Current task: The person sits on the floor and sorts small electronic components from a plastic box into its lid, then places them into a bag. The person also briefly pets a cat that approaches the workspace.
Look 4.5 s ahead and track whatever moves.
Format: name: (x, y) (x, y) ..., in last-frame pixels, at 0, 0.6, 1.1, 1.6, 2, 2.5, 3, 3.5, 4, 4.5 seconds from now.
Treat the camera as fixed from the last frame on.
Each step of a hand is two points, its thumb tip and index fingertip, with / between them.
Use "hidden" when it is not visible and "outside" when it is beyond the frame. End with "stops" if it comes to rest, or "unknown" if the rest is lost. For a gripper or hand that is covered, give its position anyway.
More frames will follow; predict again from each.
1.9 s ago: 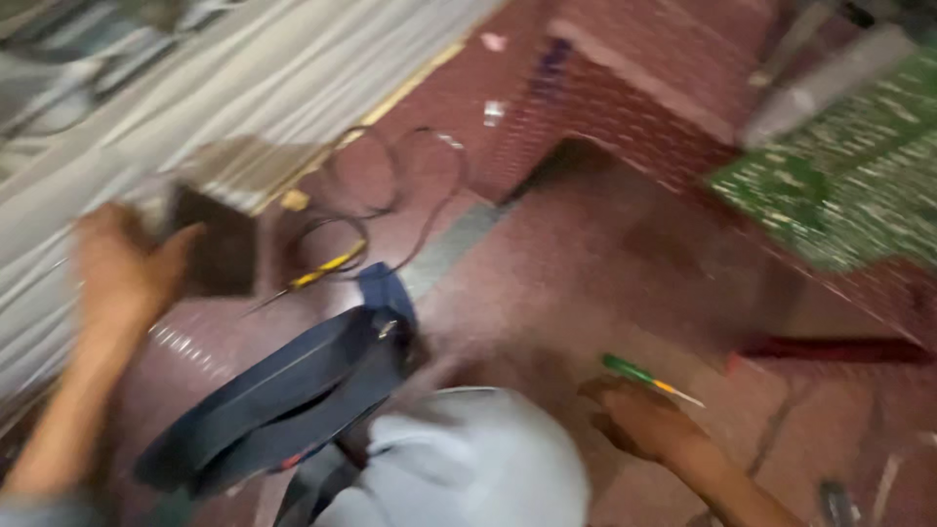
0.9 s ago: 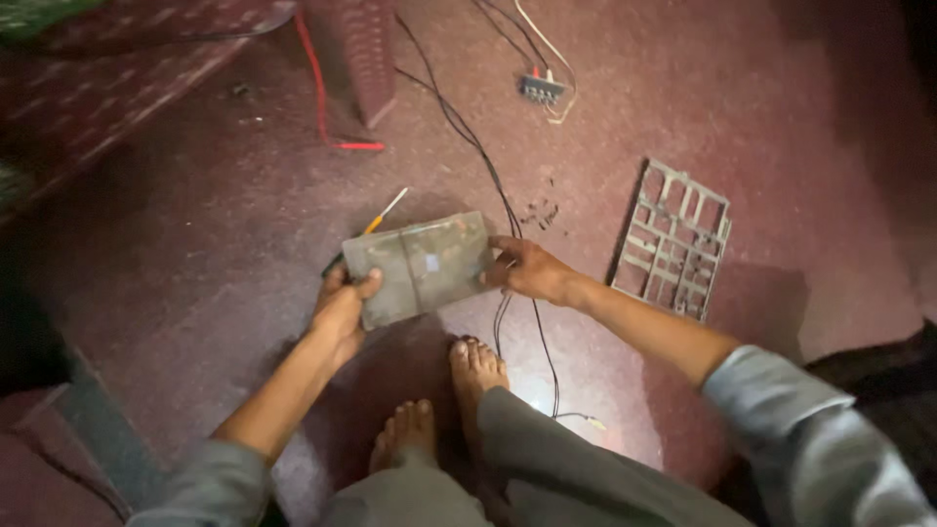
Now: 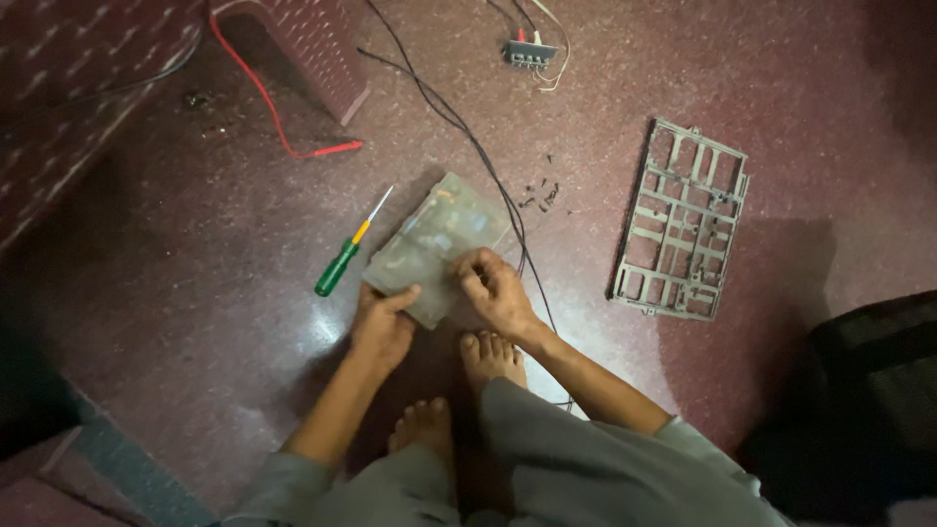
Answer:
plastic box of components: (435, 250) (460, 247) (478, 315) (455, 297) (482, 284) (477, 268) (481, 267) (473, 269) (481, 269) (481, 269)
translucent plastic lid: (435, 244) (460, 241) (481, 307) (459, 290) (481, 278) (703, 114) (696, 167) (692, 173) (716, 177) (525, 175)
dark rubber band: (436, 259) (540, 215) (600, 187) (621, 152) (638, 124) stops
green and yellow screwdriver: (353, 242) (353, 242) (353, 242) (353, 242) (353, 242) (353, 242) (353, 242) (353, 242) (412, 240) (321, 237)
left hand: (417, 288)/(399, 258) (423, 273)/(410, 245) (431, 315)/(424, 276) (418, 306)/(406, 269) (448, 304)/(397, 268) (411, 236)/(407, 218) (420, 276)/(397, 256) (417, 286)/(407, 270) (405, 273)/(392, 257) (398, 293)/(386, 277)
right hand: (460, 276)/(461, 274) (528, 223)/(534, 230) (590, 192)/(596, 196) (620, 167)/(636, 152) (515, 275)/(543, 244) (723, 171)/(742, 168) (670, 234)/(671, 213) (545, 259)/(539, 248) (687, 226)/(693, 230) (590, 230)/(585, 213)

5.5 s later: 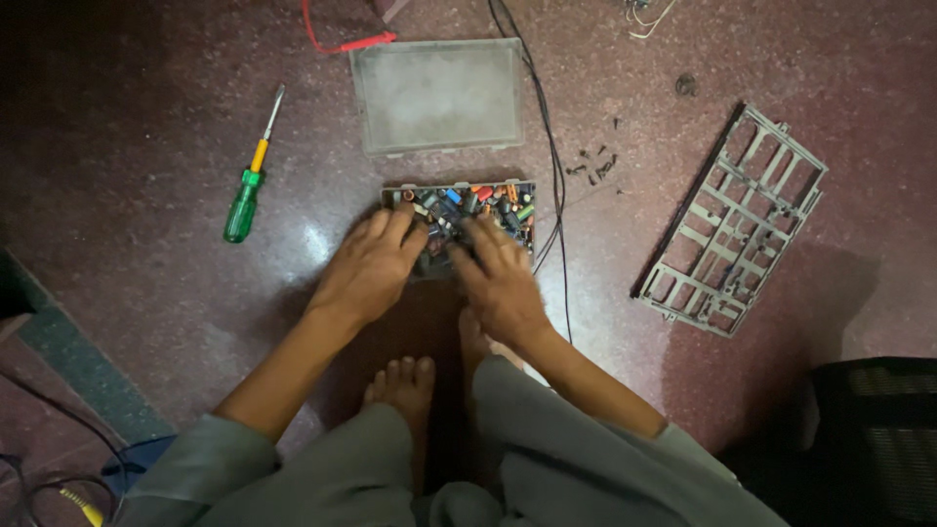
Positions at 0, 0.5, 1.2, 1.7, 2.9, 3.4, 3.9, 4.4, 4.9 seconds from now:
large blue capacitor: (398, 229) (378, 209) (415, 119) stops
bunch of green, orange and black components: hidden hidden (473, 232) (473, 124) (477, 91) stops
left hand: (403, 254)/(420, 225) (392, 214)/(393, 189) (420, 245)/(428, 220) (414, 253)/(421, 239) (412, 266)/(431, 238) (410, 272)/(434, 252) (416, 259)/(435, 231) (417, 269)/(423, 252) (425, 237)/(416, 210)
right hand: (469, 279)/(450, 243) (471, 262)/(463, 220) (480, 254)/(468, 236) (481, 111)/(482, 94) (441, 270)/(445, 237) (440, 272)/(448, 230) (441, 277)/(440, 232) (451, 277)/(445, 230) (469, 256)/(469, 237)

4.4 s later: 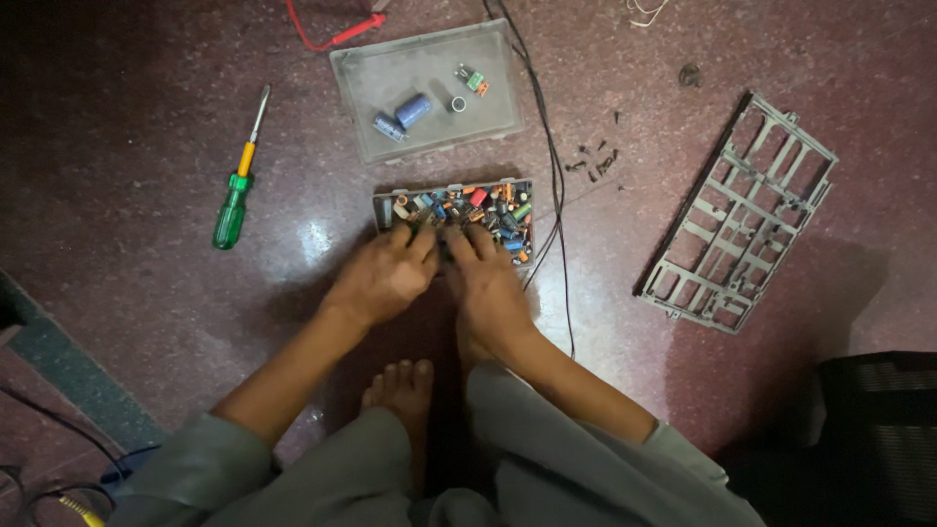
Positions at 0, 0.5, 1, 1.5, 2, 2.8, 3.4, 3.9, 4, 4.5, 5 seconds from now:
plastic box of components: (454, 224) (454, 224) (454, 224) (454, 224) (477, 216) stops
small dark blue capacitor: hidden (414, 223) (438, 98) (439, 84) (402, 80) stops
handful of black and blue components: hidden (488, 245) (523, 149) (470, 78) (468, 85) stops
left hand: (421, 268)/(427, 250) (428, 234)/(419, 207) (455, 109)/(441, 84) (429, 110)/(435, 80) (412, 209)/(396, 175) (403, 221)/(391, 182) stops
right hand: (455, 275)/(448, 227) (473, 253)/(473, 233) (512, 166)/(507, 142) (473, 77)/(455, 58) (479, 242)/(481, 193) (450, 280)/(443, 221) (482, 260)/(474, 206) (535, 227)/(536, 185) (530, 230)/(527, 181) (476, 268)/(471, 217) (443, 277)/(439, 220)

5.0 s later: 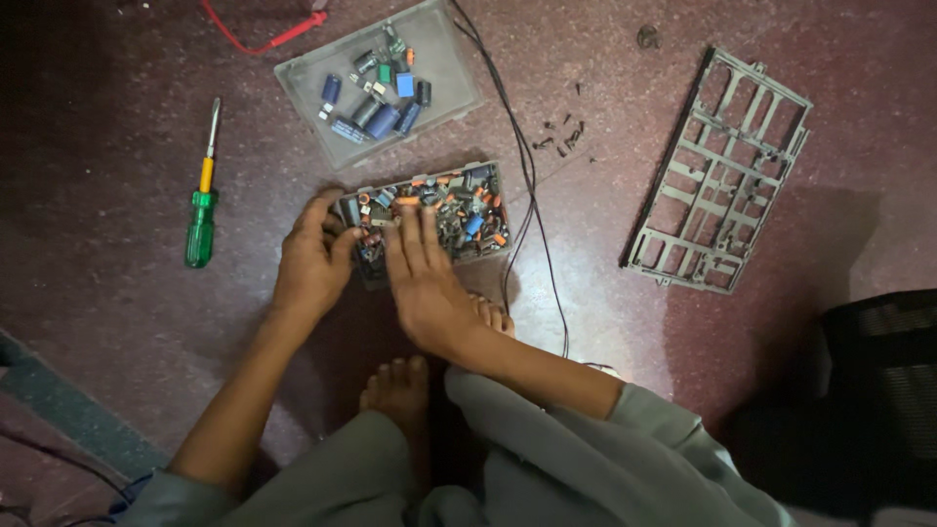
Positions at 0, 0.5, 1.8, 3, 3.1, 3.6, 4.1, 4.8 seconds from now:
right hand: (407, 285)/(395, 227) (457, 295)/(473, 233) (457, 294)/(472, 258) (483, 279)/(511, 221) (465, 281)/(493, 221) (455, 291)/(459, 241) (452, 286)/(452, 222) (468, 271)/(461, 228)

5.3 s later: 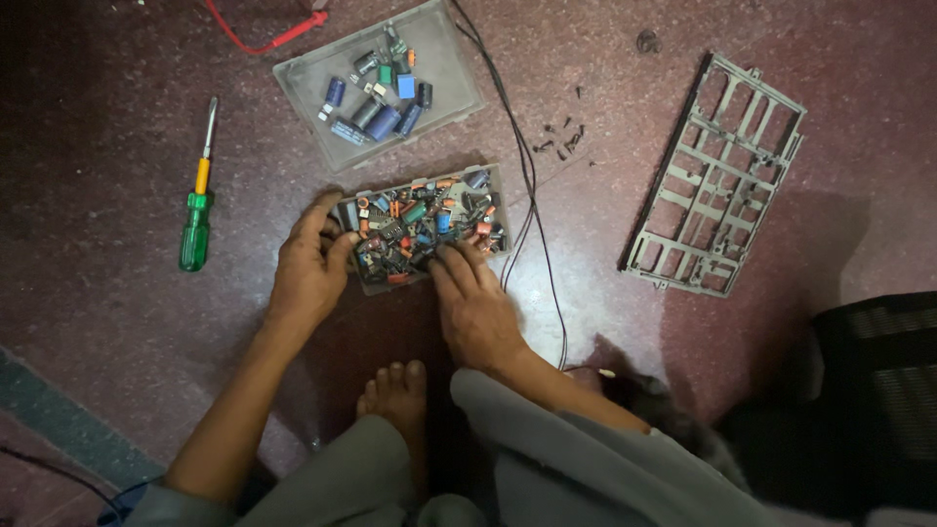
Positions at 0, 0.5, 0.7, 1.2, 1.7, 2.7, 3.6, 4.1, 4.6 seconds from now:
right hand: (447, 296)/(435, 261) (482, 262)/(476, 224) (457, 287)/(433, 243) (479, 255)/(476, 233) (482, 263)/(458, 228) (465, 259)/(445, 226) (468, 246)/(431, 215) (483, 246)/(455, 221) (476, 282)/(448, 264)

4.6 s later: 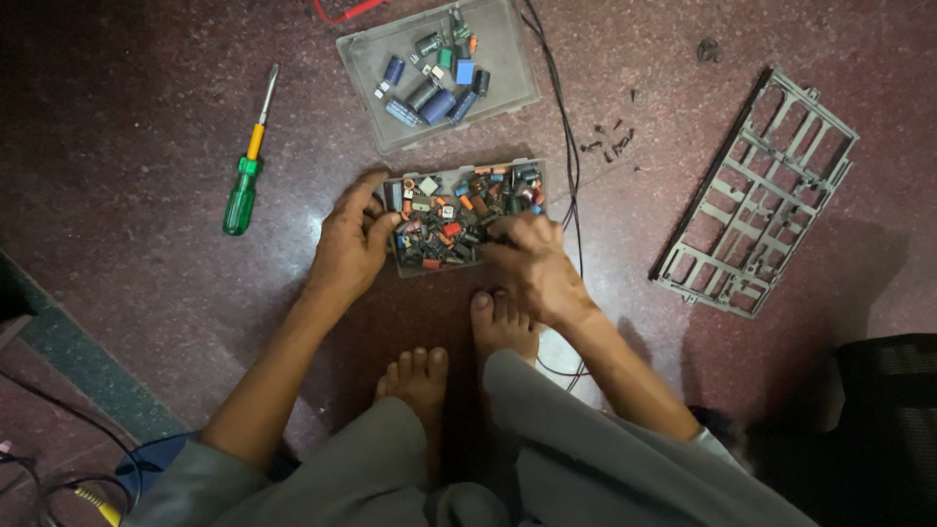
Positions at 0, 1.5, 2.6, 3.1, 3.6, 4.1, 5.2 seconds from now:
right hand: (511, 264)/(485, 243) (469, 260)/(461, 238) (447, 276)/(416, 254) (487, 250)/(478, 233) (445, 282)/(414, 250) (469, 287)/(450, 260) (433, 268)/(404, 224)

